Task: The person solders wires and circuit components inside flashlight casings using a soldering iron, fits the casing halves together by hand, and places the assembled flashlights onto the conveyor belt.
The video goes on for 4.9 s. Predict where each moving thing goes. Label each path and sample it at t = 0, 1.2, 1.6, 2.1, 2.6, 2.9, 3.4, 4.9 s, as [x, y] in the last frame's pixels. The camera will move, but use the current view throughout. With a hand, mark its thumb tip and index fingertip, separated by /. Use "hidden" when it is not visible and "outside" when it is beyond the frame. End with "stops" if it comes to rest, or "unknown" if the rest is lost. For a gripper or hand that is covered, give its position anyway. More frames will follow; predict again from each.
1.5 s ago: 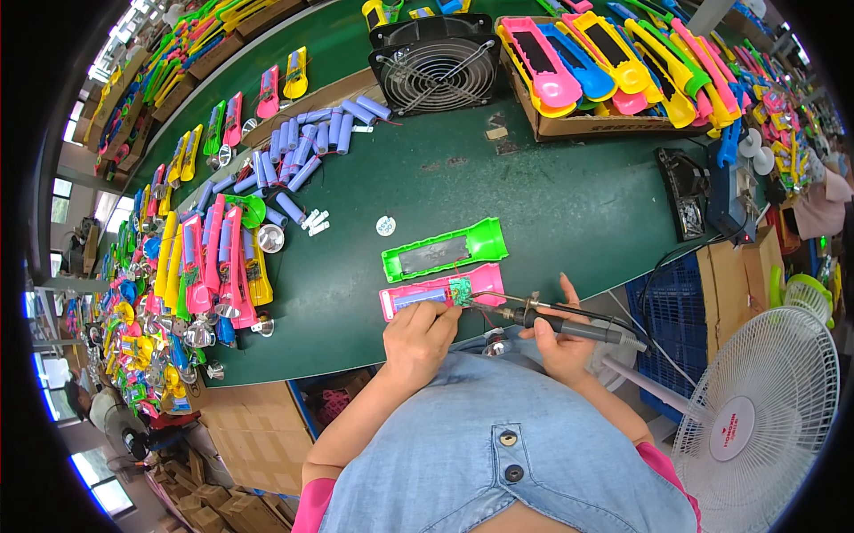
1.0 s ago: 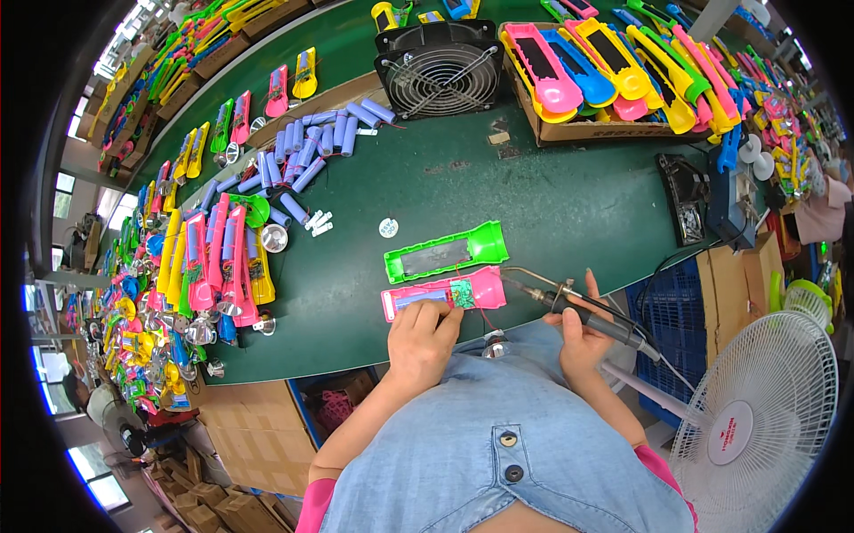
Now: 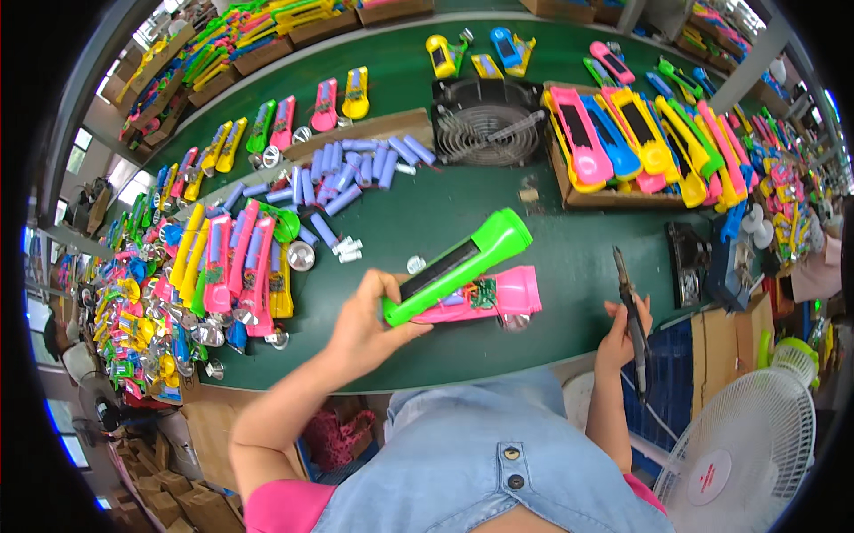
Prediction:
soldering iron: [632, 320] [615, 320] [635, 280] [661, 170] [624, 323] [599, 340] [556, 332] [546, 333]
green casing half with solar panel: [456, 266] [315, 70] [363, 62] stops
pink casing half with battery: [474, 296] [331, 69] [374, 70] stops
pink casing half with battery: [324, 104] [324, 104] [282, 120] [454, 345] [450, 348] [454, 347] [459, 356] [459, 356]
blue casing half with solar panel: [610, 137] [610, 137] [610, 137] [620, 142] [560, 301] [545, 308] [524, 299] [470, 331]
left hand: [424, 327]/[391, 299] [334, 102]/[317, 82] [268, 93]/[262, 73] [409, 337]/[391, 324] [507, 346]/[519, 330] [509, 355]/[518, 343] [508, 373]/[520, 366] [431, 325]/[432, 327]
right hand: [622, 309]/[633, 296] [607, 315]/[616, 308] [628, 262]/[638, 253] [657, 149]/[668, 131] [606, 318]/[625, 307] [590, 343]/[605, 337] [555, 344]/[554, 331] [523, 338]/[526, 321]

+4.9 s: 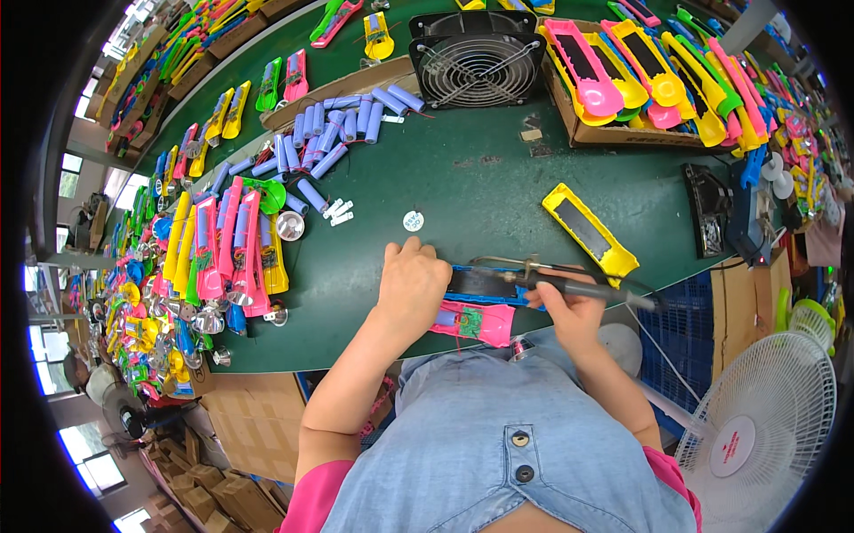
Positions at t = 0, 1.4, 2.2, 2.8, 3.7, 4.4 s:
soldering iron: [560, 282] [551, 292] [577, 282] [561, 312] [550, 277] [584, 320]
pink casing half with battery: [460, 321] [452, 316] [450, 314] [450, 314] [468, 291] [469, 292]
blue casing half with solar panel: [478, 284] [466, 280] [464, 278] [462, 277] [468, 255] [473, 251]
left hand: [435, 281]/[437, 282] [474, 297]/[482, 288] [469, 283]/[473, 281] [470, 282]/[472, 281] [477, 318]/[483, 307] [473, 308]/[468, 306]
right hand: [536, 289]/[537, 270] [523, 309]/[539, 269] [557, 287]/[557, 271] [529, 328]/[549, 289] [514, 310]/[530, 250] [564, 317]/[569, 300]

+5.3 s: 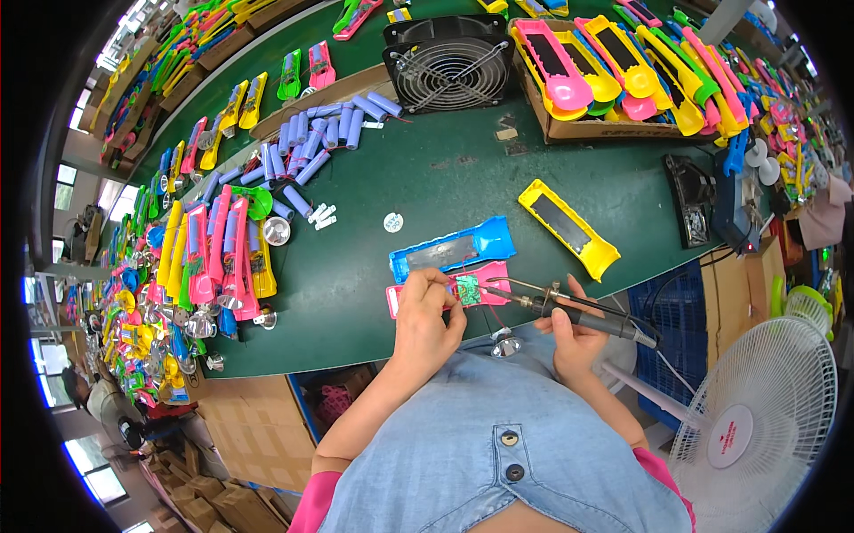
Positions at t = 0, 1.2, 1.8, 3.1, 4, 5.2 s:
soldering iron: [571, 312] [571, 319] [568, 327] [589, 319] [625, 282] [554, 341]
right hand: [551, 315]/[557, 295] [547, 322]/[554, 302] [540, 327]/[550, 309] [562, 319]/[573, 300] [607, 271]/[622, 258] [529, 342]/[538, 329]

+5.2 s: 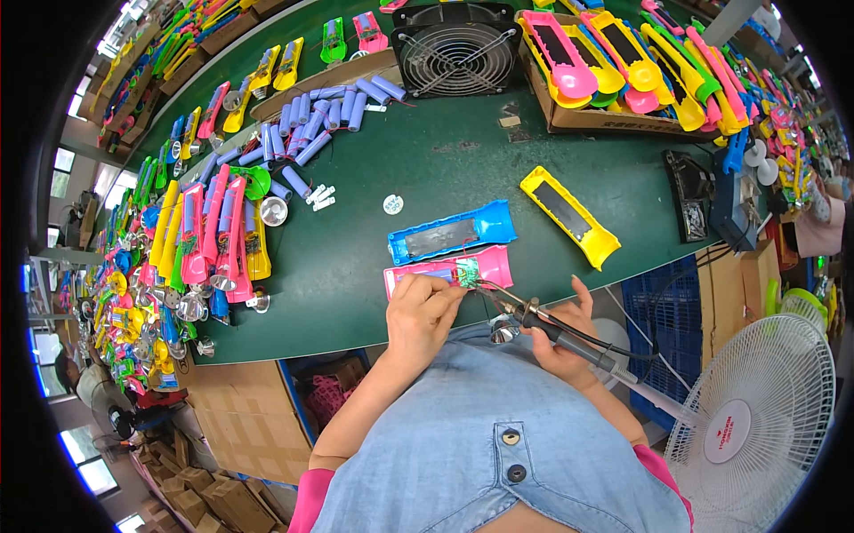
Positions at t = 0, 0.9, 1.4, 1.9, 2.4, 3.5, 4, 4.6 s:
soldering iron: [554, 330] [614, 270] [596, 234] [589, 244] [591, 250] [580, 253] [549, 289] [537, 253]
pink casing half with battery: hidden [453, 272] [465, 280] [318, 1] [355, 17] stops
blue casing half with solar panel: [451, 233] [455, 230] [452, 264] outside [343, 10] stops
yellow casing half with solar panel: [570, 217] [570, 217] [570, 217] [570, 217] [570, 217] [547, 202] [478, 256] [469, 258]
green casing half with battery: [334, 40] [334, 40] [334, 40] [334, 40] [358, 1] [441, 272] [446, 264] [446, 264]
right hand: [528, 331]/[538, 317] [586, 268]/[610, 246] [574, 245]/[595, 210] [569, 257]/[583, 227] [575, 265]/[591, 234] [572, 254]/[575, 237] [525, 296]/[535, 269] [513, 254]/[512, 249]

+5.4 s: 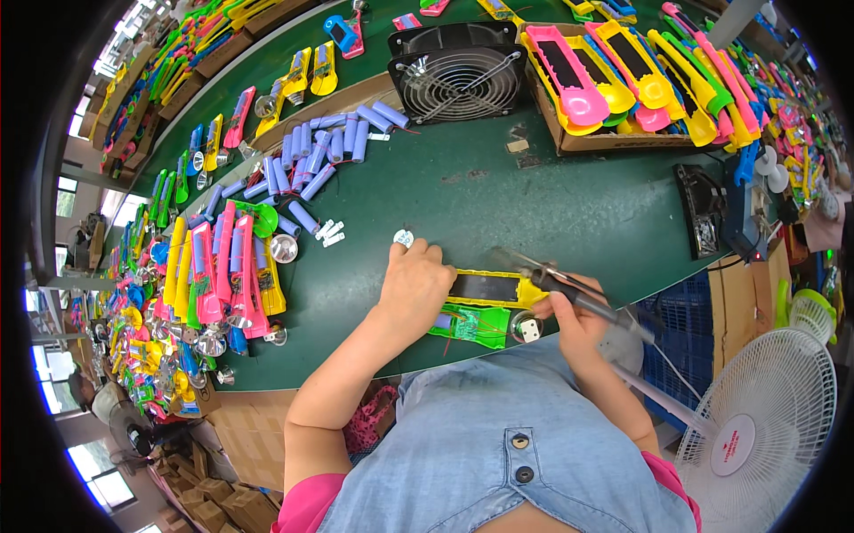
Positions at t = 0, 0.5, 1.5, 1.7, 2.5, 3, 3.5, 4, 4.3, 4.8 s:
soldering iron: [571, 293] [566, 294] [587, 304] [585, 285] [576, 286] [522, 311] [537, 285] [567, 322] [580, 332] [571, 325]
yellow casing half with solar panel: [490, 289] [489, 290] [459, 284] [459, 281] [460, 281] [460, 280] [466, 260] stops
green casing half with battery: [462, 324] [462, 324] [462, 324] [462, 324] [462, 324] [454, 317] [471, 299] [467, 296] stops
left hand: [440, 283]/[440, 284] [438, 284]/[438, 282] [466, 291]/[471, 287] [466, 287]/[468, 285] [468, 285]/[468, 284] [468, 284]/[468, 284] [452, 337]/[467, 319] [470, 318]/[477, 311] [474, 315]/[471, 311] [466, 311]/[463, 311]
right hand: [553, 293]/[556, 278] [538, 316]/[557, 277] [552, 310]/[563, 287] [568, 289]/[568, 276] [551, 295]/[551, 279] [496, 341]/[513, 289] [514, 318]/[524, 256] [540, 329]/[558, 301] [556, 337]/[567, 320] [550, 324]/[557, 307]

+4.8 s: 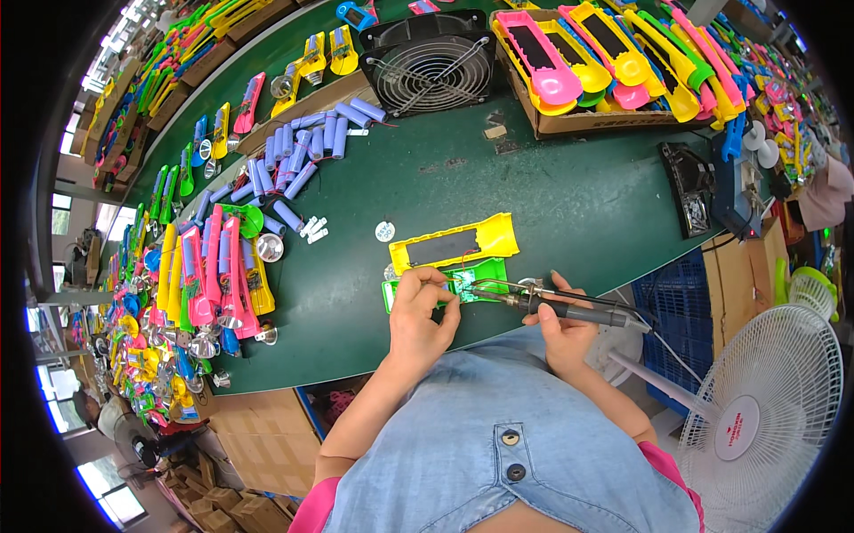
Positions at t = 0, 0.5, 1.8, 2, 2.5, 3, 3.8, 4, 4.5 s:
soldering iron: [560, 309] [570, 308] [569, 316] [570, 316] [562, 316] [562, 312] [618, 278] [627, 272] [626, 263]
yellow casing half with solar panel: [454, 245] [454, 245] [454, 245] [454, 245] [454, 245] [454, 245] [452, 240] [440, 264] [336, 40]
green casing half with battery: [447, 285] [446, 285] [444, 285] [444, 283] [444, 283] [444, 284] [446, 281] [453, 285] [363, 55]
left hand: [453, 300]/[449, 299] [451, 301]/[447, 298] [440, 312]/[444, 302] [441, 322]/[452, 300] [443, 326]/[453, 301] [441, 324]/[453, 302] [388, 246]/[396, 224] [396, 295]/[386, 281] [314, 103]/[282, 84]
right hand: [539, 310]/[545, 292] [547, 307]/[554, 290] [546, 317]/[552, 301] [550, 314]/[553, 298] [537, 316]/[544, 302] [544, 310]/[547, 299] [602, 271]/[611, 256] [612, 261]/[622, 248] [618, 253]/[624, 242]

